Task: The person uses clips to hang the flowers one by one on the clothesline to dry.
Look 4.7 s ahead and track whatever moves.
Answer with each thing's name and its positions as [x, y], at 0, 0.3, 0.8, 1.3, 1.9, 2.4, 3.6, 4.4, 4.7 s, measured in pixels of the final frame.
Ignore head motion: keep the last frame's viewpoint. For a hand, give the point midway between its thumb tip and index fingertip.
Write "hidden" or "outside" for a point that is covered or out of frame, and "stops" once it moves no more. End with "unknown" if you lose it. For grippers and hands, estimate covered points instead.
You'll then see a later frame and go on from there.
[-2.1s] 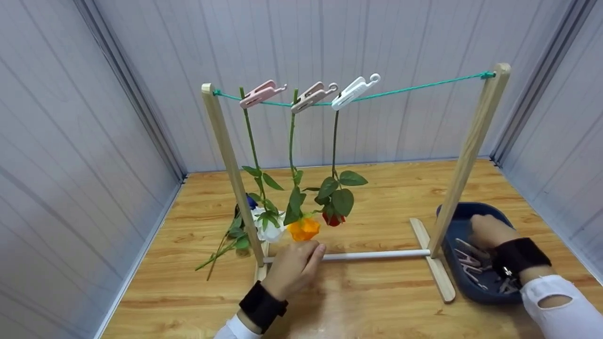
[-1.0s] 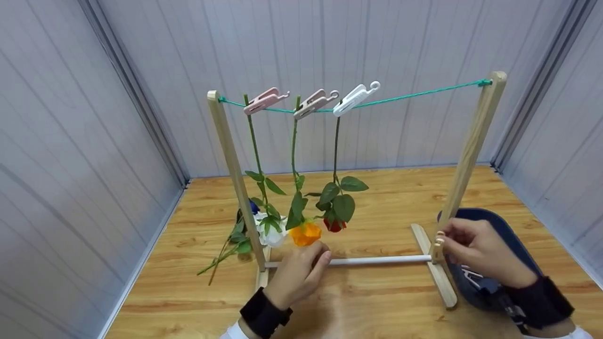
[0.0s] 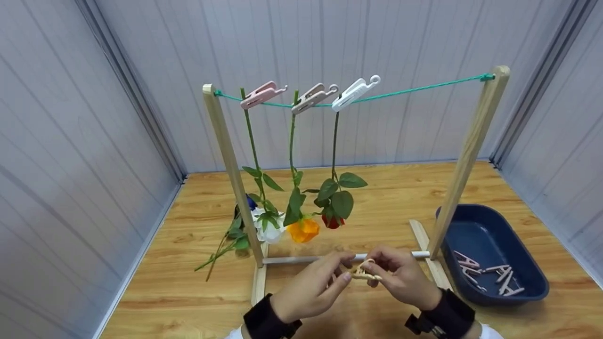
left hand: [352, 264] [355, 270] [353, 277] [349, 278] [350, 276] [348, 269] [310, 252] [218, 235] [221, 234]
right hand: [362, 264] [361, 267] [362, 267] [357, 274] [355, 275] [355, 273] [359, 275] stops

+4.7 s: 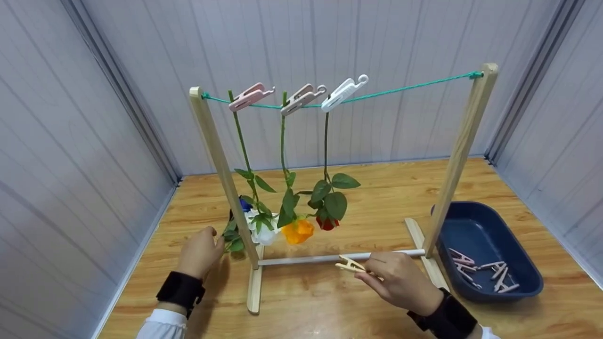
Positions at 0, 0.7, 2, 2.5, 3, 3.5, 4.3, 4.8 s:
yellow clothes clip: [352, 266] [352, 266] [351, 268] [351, 269] [352, 269] [353, 269] [357, 262] [369, 247]
blue rose: [231, 229] [230, 230] [208, 211] [213, 212] [214, 235] [222, 254] [271, 279] [290, 275]
left hand: [216, 236] [217, 246] [197, 228] [207, 228] [208, 218] [210, 215] [272, 215] [288, 211]
right hand: [356, 275] [356, 276] [354, 277] [354, 278] [355, 278] [356, 277] [360, 271] [373, 260]

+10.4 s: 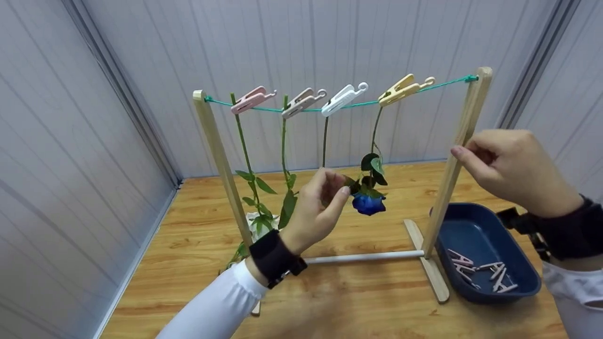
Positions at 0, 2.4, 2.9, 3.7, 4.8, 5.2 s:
pink clothes clip: [459, 258] [459, 250] [471, 222] [417, 246] [366, 257] [362, 257]

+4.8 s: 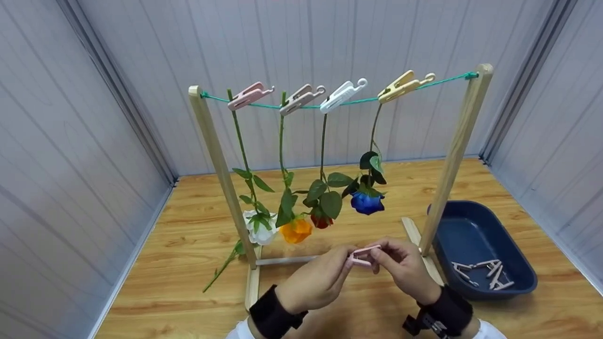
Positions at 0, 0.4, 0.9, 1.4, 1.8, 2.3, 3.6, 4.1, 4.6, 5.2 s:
pink clothes clip: [364, 256] [360, 257] [358, 264] [354, 264] [356, 257] [359, 255] [360, 259] stops
white rose: [237, 249] [237, 249] [237, 249] [237, 249] [237, 249] hidden [238, 252] [236, 238] [223, 218] [218, 216]
left hand: [354, 257] [350, 258] [351, 264] [347, 261] [306, 250] [253, 260] [226, 262] [220, 249] [214, 245] [215, 237]
right hand: [366, 249] [354, 258] [355, 268] [354, 269] [363, 267] [365, 266] [364, 269] stops

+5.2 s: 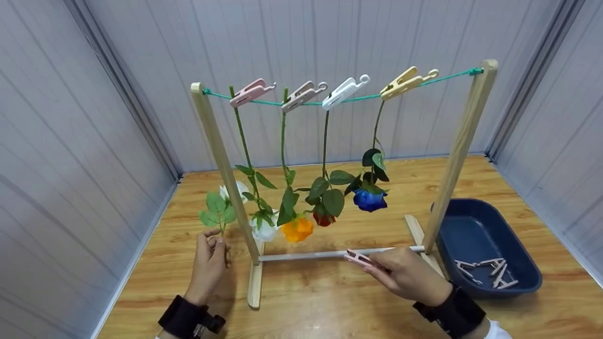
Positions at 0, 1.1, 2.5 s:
pink clothes clip: [360, 258] [362, 257] [387, 234]
white rose: [221, 212] [233, 225] [331, 244]
left hand: [218, 233] [227, 223] [332, 204]
right hand: [365, 269] [365, 266] [392, 245]

